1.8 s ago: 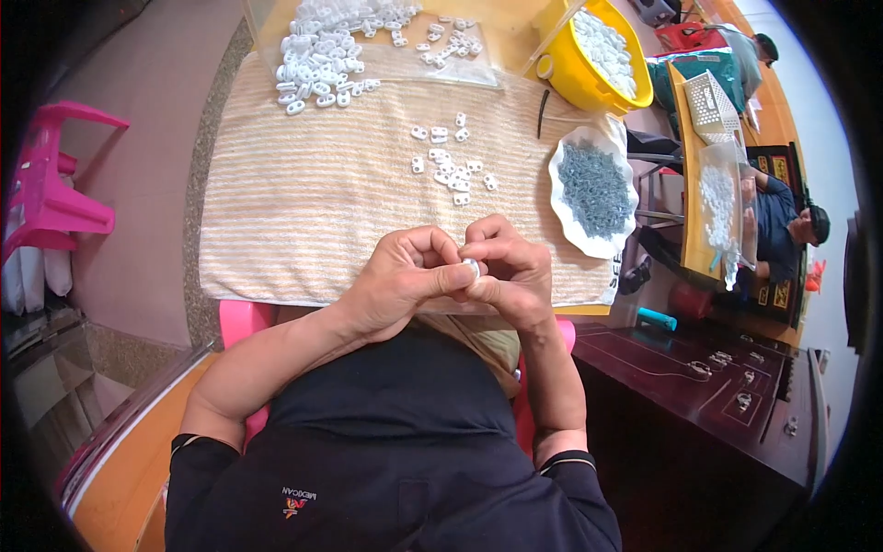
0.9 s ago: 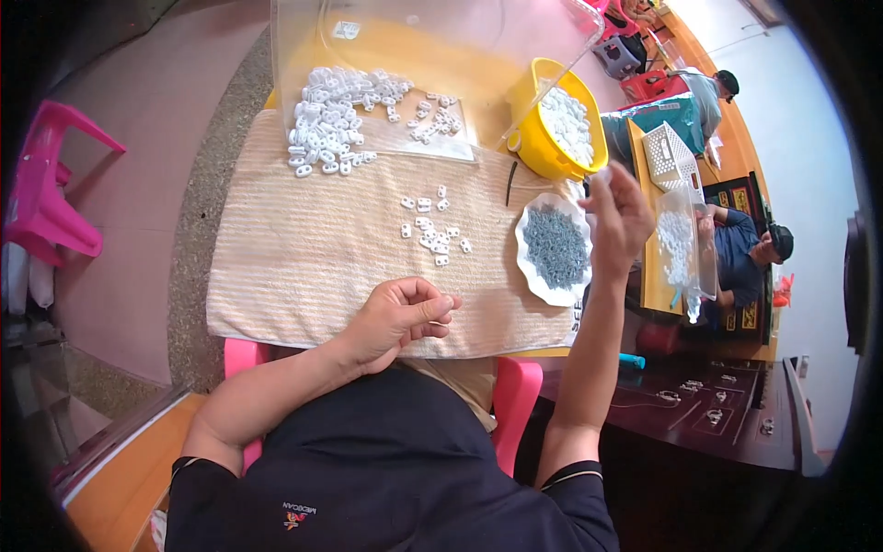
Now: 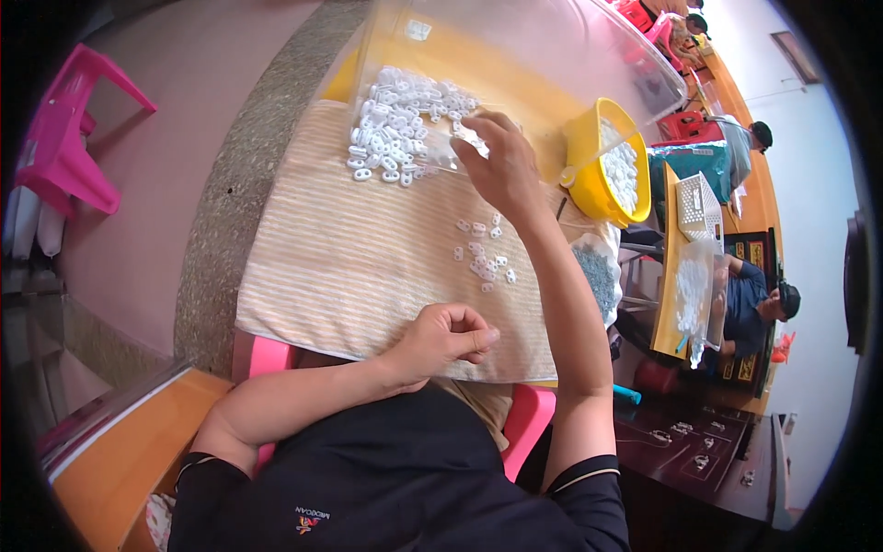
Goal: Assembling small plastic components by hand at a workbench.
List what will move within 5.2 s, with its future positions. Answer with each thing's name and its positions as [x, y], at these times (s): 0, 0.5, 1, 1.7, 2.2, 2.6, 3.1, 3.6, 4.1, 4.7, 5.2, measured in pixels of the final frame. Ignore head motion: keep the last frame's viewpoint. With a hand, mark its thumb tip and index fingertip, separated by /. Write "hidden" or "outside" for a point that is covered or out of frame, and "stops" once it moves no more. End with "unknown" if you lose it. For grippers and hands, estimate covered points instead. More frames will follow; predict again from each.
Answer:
right hand: [461, 144]/[469, 126] [432, 106]/[431, 86] [436, 112]/[444, 99] [450, 115]/[455, 101] [452, 117]/[465, 115] [453, 119]/[473, 128] [476, 188]/[490, 197] [476, 234]/[481, 236] [491, 218]/[496, 209] [505, 202]/[490, 191] [510, 171]/[493, 159]

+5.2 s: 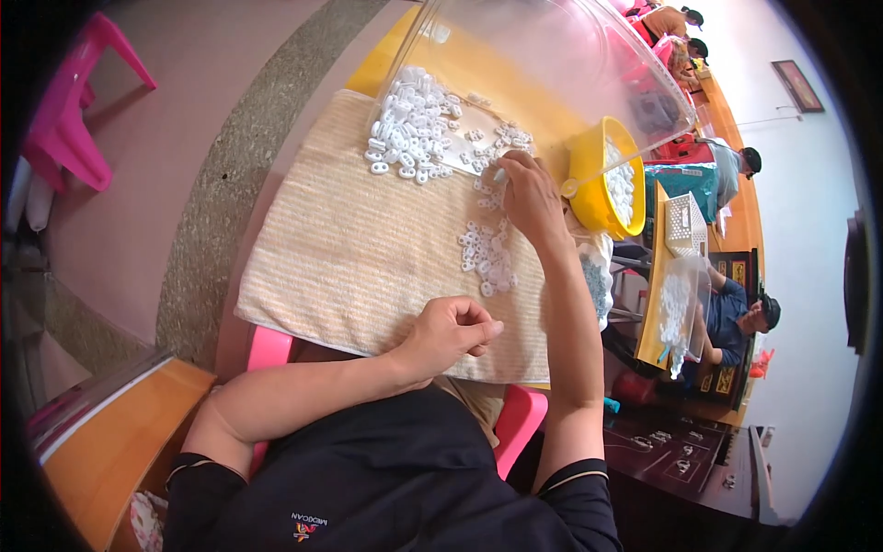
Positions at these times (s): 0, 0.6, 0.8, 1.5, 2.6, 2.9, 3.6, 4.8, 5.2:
small white plastic plunger insert: hidden hidden hidden hidden hidden hidden hidden [510, 273] [492, 307]
right hand: [517, 178]/[501, 164] [510, 225]/[493, 208] [513, 221]/[499, 206] [501, 213]/[485, 196] [519, 222]/[506, 210] [534, 224]/[526, 213] [534, 222]/[522, 207] [516, 269]/[518, 262] [489, 318]/[494, 310]

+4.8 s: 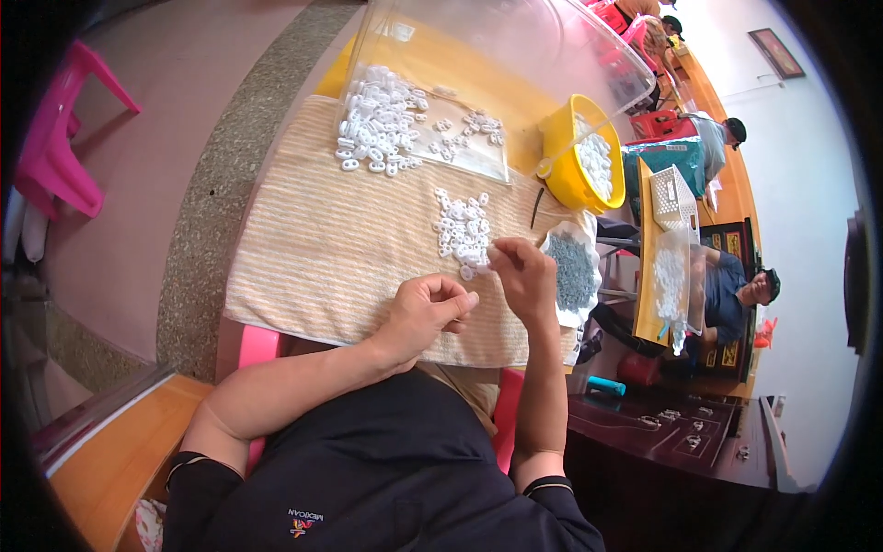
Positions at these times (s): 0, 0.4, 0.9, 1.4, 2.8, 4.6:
small white plastic plunger insert: [490, 257] [473, 291] [483, 314] [475, 311] hidden hidden
left hand: [474, 299]/[470, 303] [466, 286]/[466, 290] [478, 318]/[476, 310] [473, 316]/[476, 305] unknown
right hand: [495, 252]/[497, 245] [472, 302]/[476, 293] [484, 320]/[482, 309] [555, 305]/[559, 298] [558, 293]/[559, 290] [570, 281]/[571, 280]

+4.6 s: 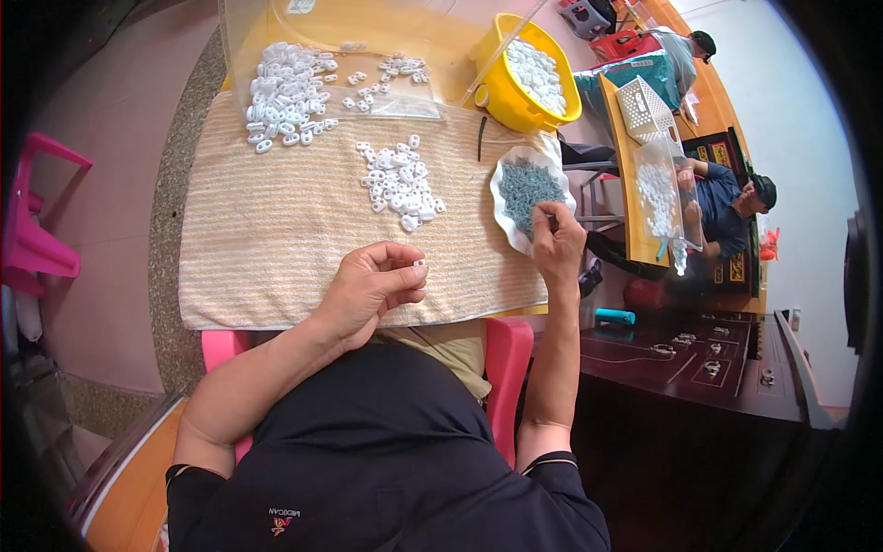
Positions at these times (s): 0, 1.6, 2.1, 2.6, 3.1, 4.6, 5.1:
tiny metal spring: [539, 210] [431, 267] [432, 267] [432, 268] hidden hidden [433, 265]
right hand: [538, 210]/[539, 208] [437, 269]/[434, 261] [436, 268]/[434, 263] [435, 269]/[434, 265] [432, 272]/[432, 273] [432, 269]/[429, 274] [439, 264]/[428, 261]

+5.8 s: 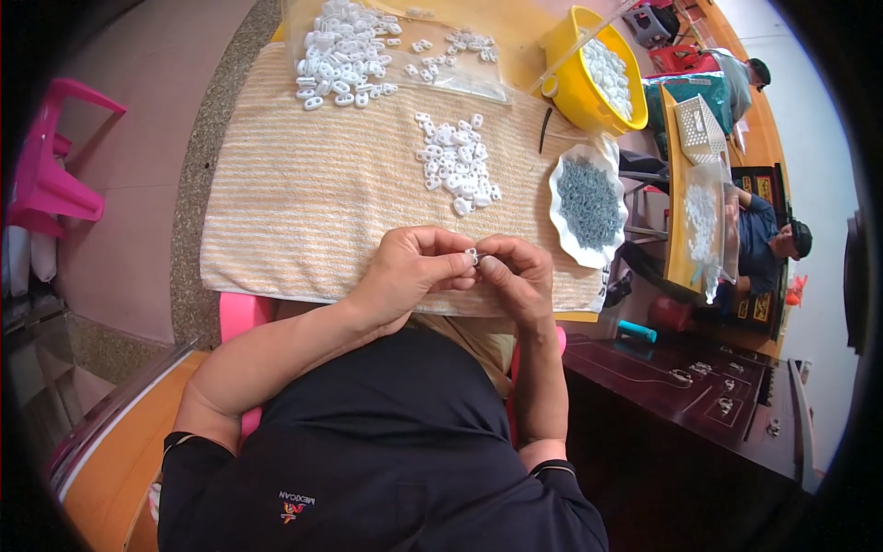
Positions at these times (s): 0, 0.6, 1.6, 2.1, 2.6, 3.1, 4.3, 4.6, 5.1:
white oval two-hole plastic shell: hidden [479, 204] [485, 213] [489, 216] [497, 224] [500, 231] [500, 230] [493, 234] [490, 237]
right hand: [484, 262]/[479, 249] [493, 215]/[493, 200] [497, 219]/[499, 212] [494, 227]/[497, 211] [495, 236]/[500, 215] [500, 242]/[498, 217] [501, 233]/[495, 219] [496, 240]/[491, 221] [491, 249]/[487, 222]

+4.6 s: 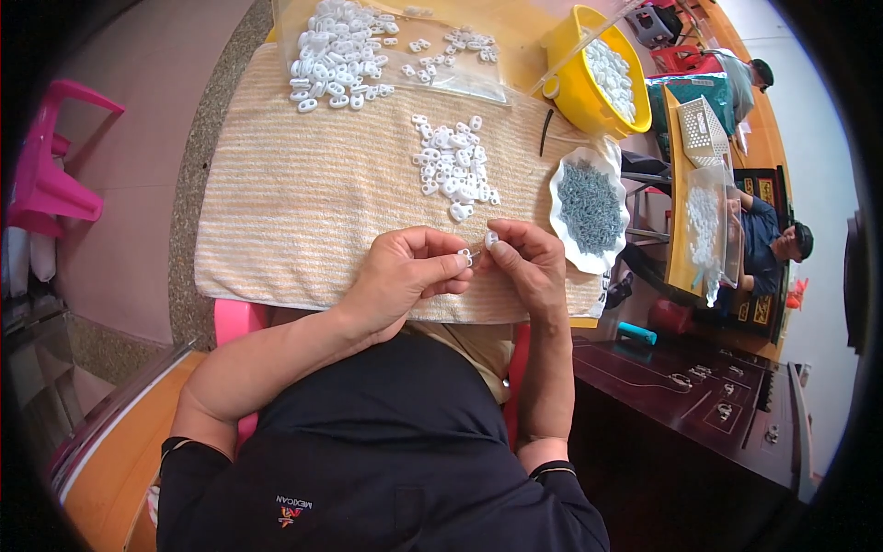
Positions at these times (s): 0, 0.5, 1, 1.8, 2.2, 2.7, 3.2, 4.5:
white oval two-hole plastic shell: [491, 240] [489, 243] [487, 251] [487, 252] [487, 254] [481, 258] stops
right hand: [495, 246]/[489, 226] [489, 256]/[485, 228] [490, 263]/[484, 235] [489, 266]/[484, 238] [490, 267]/[484, 239] [484, 269]/[480, 244] stops

